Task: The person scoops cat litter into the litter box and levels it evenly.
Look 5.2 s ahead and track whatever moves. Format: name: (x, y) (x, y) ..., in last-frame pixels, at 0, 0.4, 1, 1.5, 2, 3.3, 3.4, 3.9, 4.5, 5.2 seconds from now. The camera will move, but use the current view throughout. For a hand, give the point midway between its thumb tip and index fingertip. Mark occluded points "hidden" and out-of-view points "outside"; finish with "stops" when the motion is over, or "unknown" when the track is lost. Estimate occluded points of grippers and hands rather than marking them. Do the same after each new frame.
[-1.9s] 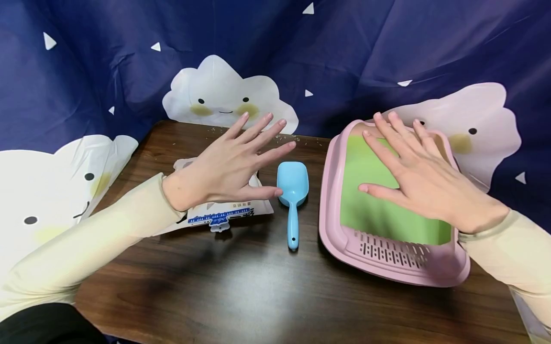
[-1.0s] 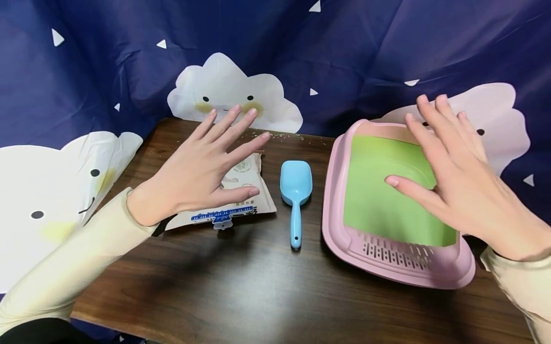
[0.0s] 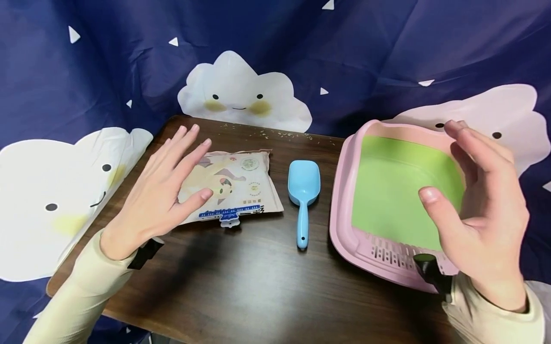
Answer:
left hand: (215, 167) (197, 168) (182, 171) (176, 190) (173, 202) (181, 211) (181, 211) (184, 213) (187, 215) (193, 217)
right hand: (450, 166) (433, 163) (384, 166) (346, 175) (330, 178) (287, 201) (287, 202) (283, 204) (279, 199) (282, 196)

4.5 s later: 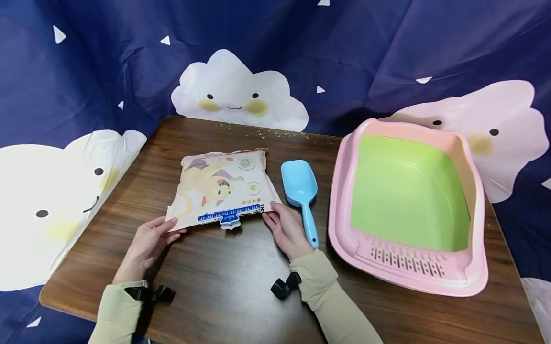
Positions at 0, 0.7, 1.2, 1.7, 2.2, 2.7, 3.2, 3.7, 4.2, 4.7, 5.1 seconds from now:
left hand: (184, 219) (190, 220) (190, 220) (190, 220) (192, 220) (186, 217) (191, 223) (185, 223) (184, 225) (188, 228) (188, 230)
right hand: (277, 200) (280, 197) (280, 196) (280, 197) (281, 197) (283, 199) (279, 201) (261, 209) (249, 213) (244, 218) (242, 218)

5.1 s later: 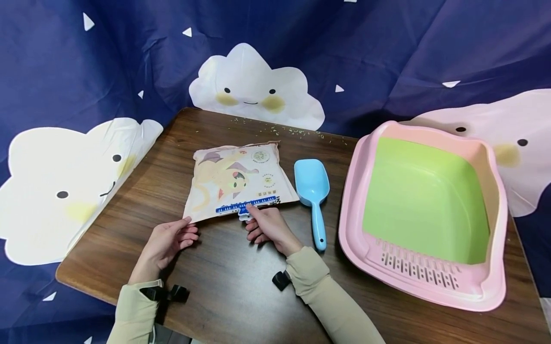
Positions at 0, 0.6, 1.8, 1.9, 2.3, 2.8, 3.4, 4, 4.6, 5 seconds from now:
blue bag clip: (246, 207) (246, 207) (246, 207) (246, 206) (247, 208) (247, 209) (249, 212) (249, 215) (252, 217) (255, 219)
right hand: (253, 214) (250, 216) (250, 216) (251, 216) (252, 216) (253, 217) (255, 220) (257, 223) (260, 226) (263, 228)

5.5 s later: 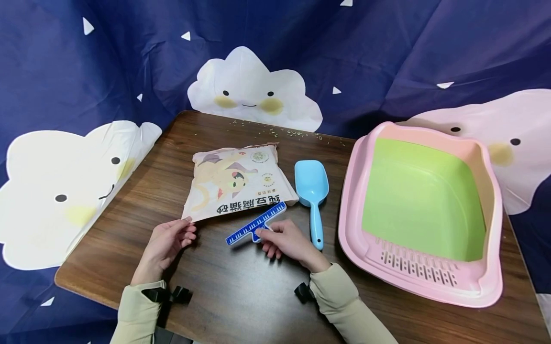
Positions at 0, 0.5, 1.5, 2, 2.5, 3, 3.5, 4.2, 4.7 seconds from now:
blue bag clip: (257, 226) (267, 230) (278, 242) (278, 243) stops
right hand: (266, 238) (275, 241) (284, 249) (286, 248) (289, 250) (289, 254) (291, 255) (287, 234) (288, 212)

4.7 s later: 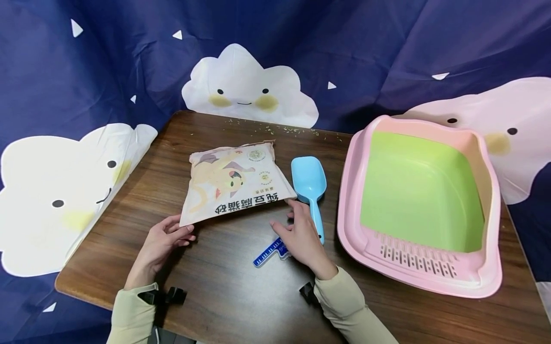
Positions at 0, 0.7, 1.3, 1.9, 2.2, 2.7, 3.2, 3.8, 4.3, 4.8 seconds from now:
left hand: (197, 222) (199, 224) (197, 221) (194, 220) (193, 220) (193, 220) (189, 222) (190, 212) (189, 198) (189, 195)
right hand: (286, 210) (290, 203) (289, 201) (288, 200) (289, 201) (290, 200) (291, 199) (294, 194) (294, 186) (297, 181)

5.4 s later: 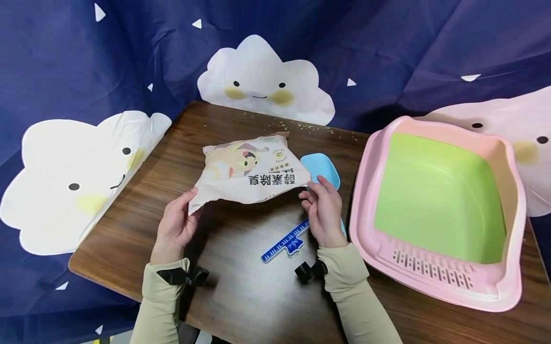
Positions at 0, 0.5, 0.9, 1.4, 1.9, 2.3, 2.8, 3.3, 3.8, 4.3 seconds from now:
cat litter bag: (249, 172) (250, 174) (252, 174) (254, 177) (254, 179) (255, 170) (258, 167) stops
left hand: (204, 189) (208, 196) (208, 200) (219, 214) (224, 193) (287, 198) (278, 195) (267, 186) stops

